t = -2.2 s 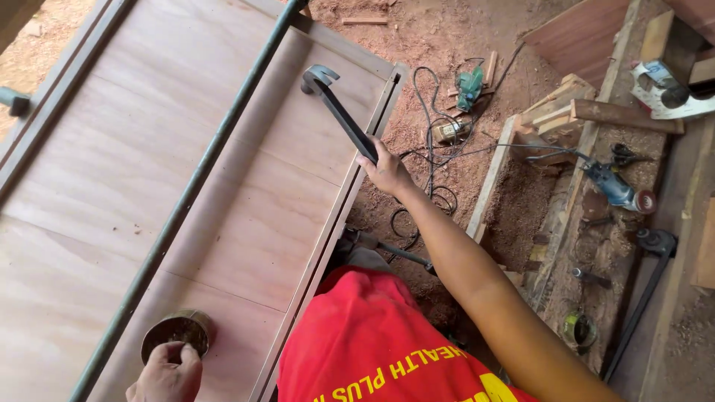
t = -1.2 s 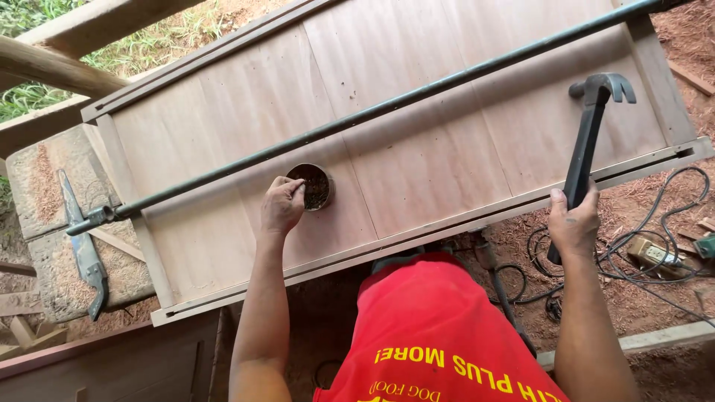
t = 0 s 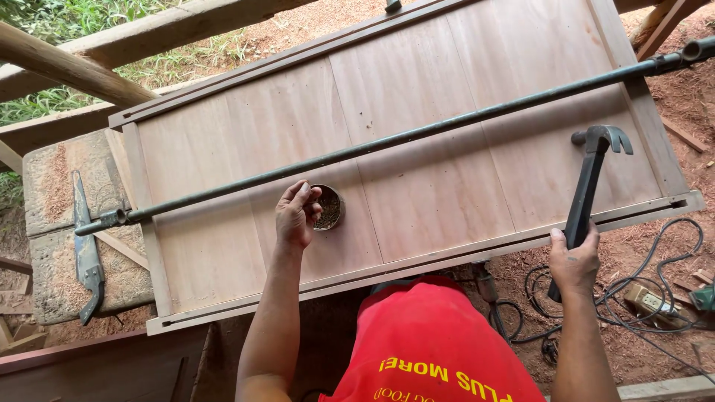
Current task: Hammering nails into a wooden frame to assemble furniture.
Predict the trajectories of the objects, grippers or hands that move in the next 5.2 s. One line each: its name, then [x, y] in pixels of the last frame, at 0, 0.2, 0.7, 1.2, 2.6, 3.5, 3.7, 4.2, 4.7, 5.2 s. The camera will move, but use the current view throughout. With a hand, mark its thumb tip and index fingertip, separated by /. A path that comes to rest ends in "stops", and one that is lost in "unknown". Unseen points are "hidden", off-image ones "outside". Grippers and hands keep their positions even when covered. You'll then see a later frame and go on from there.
claw hammer with black handle: [587, 184] [589, 184] [584, 196] [588, 284] [589, 308] [587, 301] [581, 300] [548, 300] [593, 333] [561, 325]
left hand: [304, 186]/[306, 181] [304, 185]/[306, 182] [335, 202]/[337, 194] [470, 240]/[476, 237] [541, 243]/[543, 241] [544, 247]/[543, 244] [544, 254]/[545, 247] [543, 254]/[550, 229] [507, 287]/[511, 238] [499, 280]/[511, 242]
right hand: [554, 232]/[590, 221] [556, 233]/[593, 222] [560, 244]/[582, 239] [564, 331]/[578, 328] [550, 336]/[559, 346] [549, 337]/[560, 345] [552, 342]/[562, 343] [536, 351]/[556, 341] [548, 371]/[580, 361] [531, 363]/[552, 355]

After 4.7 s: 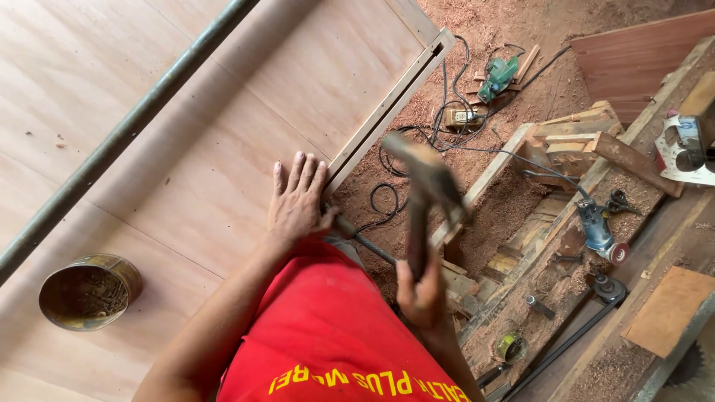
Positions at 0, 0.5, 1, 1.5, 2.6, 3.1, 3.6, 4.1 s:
claw hammer with black handle: [419, 210] [398, 212] [379, 195] [381, 190] [389, 195] [395, 206] [392, 202] [399, 193]
left hand: [342, 211]/[319, 161] [333, 208]/[323, 164] [333, 208]/[327, 167] [333, 207]/[327, 165] [71, 288]/[74, 279] [86, 285]/[83, 275] [77, 288]/[72, 277] [106, 280]/[100, 273]
right hand: [404, 265]/[421, 239] [392, 260]/[404, 240] [384, 242]/[391, 233] [387, 243]/[394, 236] [389, 245]/[400, 239] [397, 251]/[409, 239] [402, 246]/[412, 232] [405, 233]/[417, 218]

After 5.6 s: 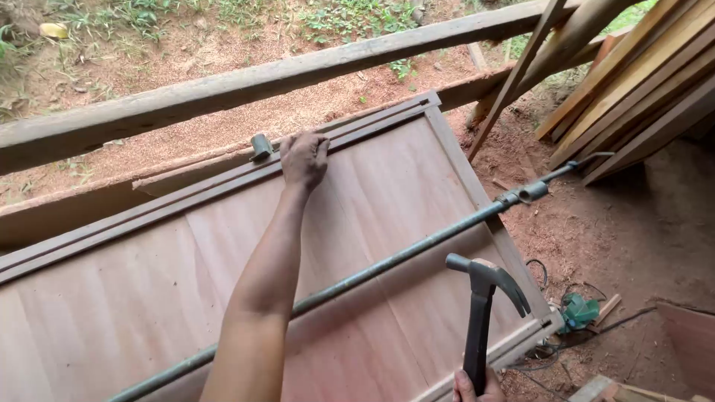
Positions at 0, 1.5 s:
claw hammer with black handle: [479, 318] [377, 160]
right hand: [460, 369]/[466, 356] [394, 219]/[406, 188]

